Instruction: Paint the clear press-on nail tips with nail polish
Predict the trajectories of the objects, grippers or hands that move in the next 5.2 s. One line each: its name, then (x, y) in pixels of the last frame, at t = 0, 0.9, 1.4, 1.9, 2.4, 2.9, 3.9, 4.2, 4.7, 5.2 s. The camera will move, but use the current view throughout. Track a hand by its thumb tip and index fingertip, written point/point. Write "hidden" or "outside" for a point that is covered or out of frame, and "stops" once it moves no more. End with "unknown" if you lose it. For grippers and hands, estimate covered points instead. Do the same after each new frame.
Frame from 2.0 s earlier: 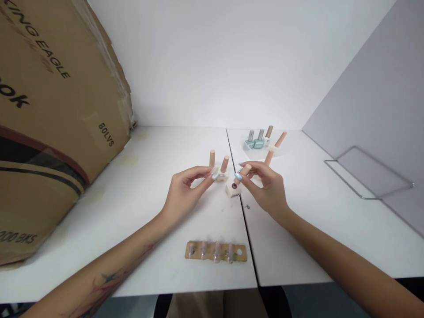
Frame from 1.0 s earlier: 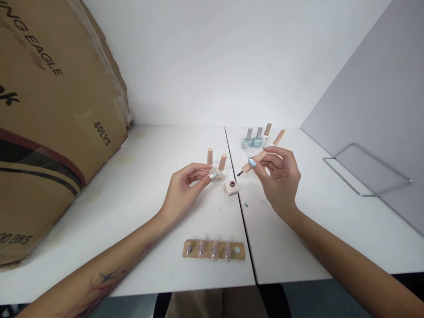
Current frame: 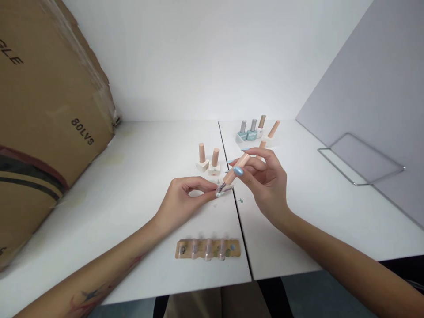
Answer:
peach nail polish cap with brush: (235, 170) (233, 176) (238, 170) (244, 166) (240, 174) (235, 178) (239, 171) (241, 173) (237, 178) (236, 175)
right hand: (236, 170)/(246, 155) (236, 179)/(247, 163) (241, 172)/(252, 157) (244, 171)/(258, 155) (238, 179)/(252, 163) (235, 182)/(247, 166) (241, 173)/(254, 157) (242, 176)/(256, 160) (240, 178)/(253, 163) (237, 180)/(251, 163)

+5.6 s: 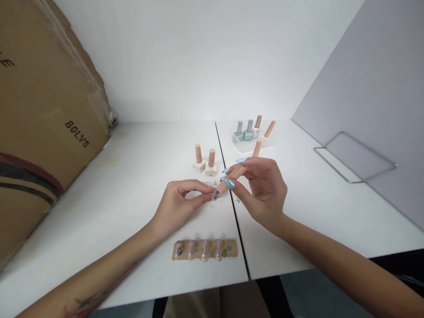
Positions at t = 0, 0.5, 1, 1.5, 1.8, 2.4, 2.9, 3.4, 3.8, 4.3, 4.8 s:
peach nail polish cap with brush: (229, 179) (235, 171) (239, 167) (242, 163) (234, 174) (244, 163) (242, 172) (238, 177) (236, 178) (230, 174) (236, 165)
right hand: (232, 183)/(244, 168) (237, 176)/(248, 160) (240, 170)/(254, 156) (242, 167)/(257, 153) (236, 177)/(249, 162) (246, 167)/(261, 153) (243, 173)/(256, 159) (240, 179)/(254, 164) (238, 179)/(253, 165) (232, 179)/(242, 164) (237, 171)/(248, 157)

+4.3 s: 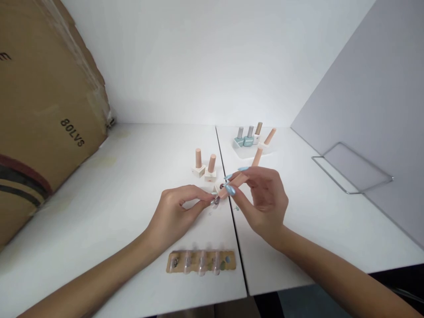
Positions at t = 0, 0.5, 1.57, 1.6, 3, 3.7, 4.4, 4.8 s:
peach nail polish cap with brush: (232, 185) (238, 176) (239, 184) (237, 186) (238, 179) (244, 177) (242, 173) (240, 176)
right hand: (234, 190)/(246, 176) (239, 181)/(252, 169) (241, 183)/(255, 170) (239, 185)/(253, 171) (241, 178)/(255, 165) (244, 179)/(261, 166) (244, 175)/(258, 163) (243, 177)/(257, 166)

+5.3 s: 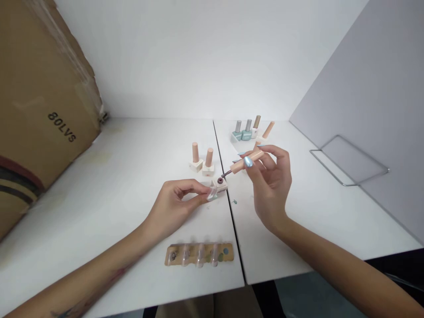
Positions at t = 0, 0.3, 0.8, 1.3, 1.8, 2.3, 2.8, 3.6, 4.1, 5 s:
peach nail polish cap with brush: (244, 163) (236, 170) (235, 171) (244, 162) (245, 165) (240, 172) (244, 172) (246, 166) (238, 175) (236, 177)
right hand: (247, 164)/(261, 154) (240, 171)/(253, 159) (239, 172)/(252, 159) (247, 163)/(260, 153) (250, 165)/(264, 154) (242, 174)/(256, 160) (245, 171)/(262, 159) (247, 167)/(262, 154) (240, 174)/(255, 159) (237, 176)/(250, 162)

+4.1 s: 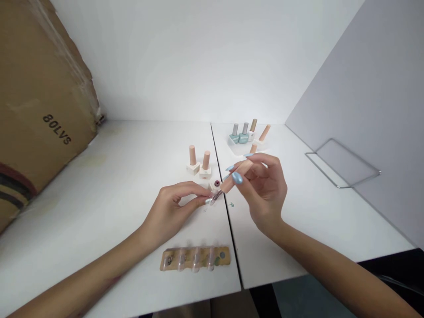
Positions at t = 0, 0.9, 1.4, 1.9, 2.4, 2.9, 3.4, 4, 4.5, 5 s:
peach nail polish cap with brush: (234, 178) (232, 180) (232, 175) (234, 171) (239, 167) (240, 167) (240, 172) (237, 183) (233, 185) (233, 185)
right hand: (236, 176)/(250, 162) (233, 179)/(246, 165) (235, 175)/(248, 163) (238, 169)/(251, 159) (243, 165)/(255, 157) (243, 168)/(256, 157) (241, 175)/(257, 163) (237, 183)/(255, 171) (234, 186)/(250, 172) (233, 185)/(251, 173)

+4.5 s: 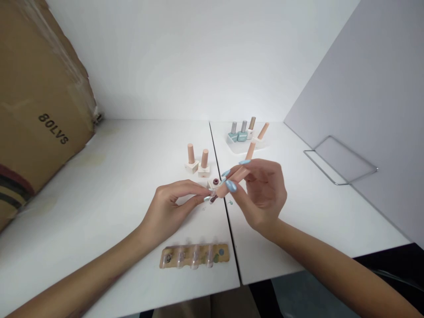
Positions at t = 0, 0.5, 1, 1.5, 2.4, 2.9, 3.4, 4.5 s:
peach nail polish cap with brush: (230, 183) (230, 183) (230, 179) (233, 173) (235, 169) (238, 167) (238, 167) (231, 183)
right hand: (231, 184)/(247, 169) (230, 183)/(247, 171) (233, 178)/(249, 167) (235, 174)/(250, 163) (239, 168)/(251, 159) (239, 168)/(254, 157) (241, 169)/(253, 157) (232, 181)/(245, 168)

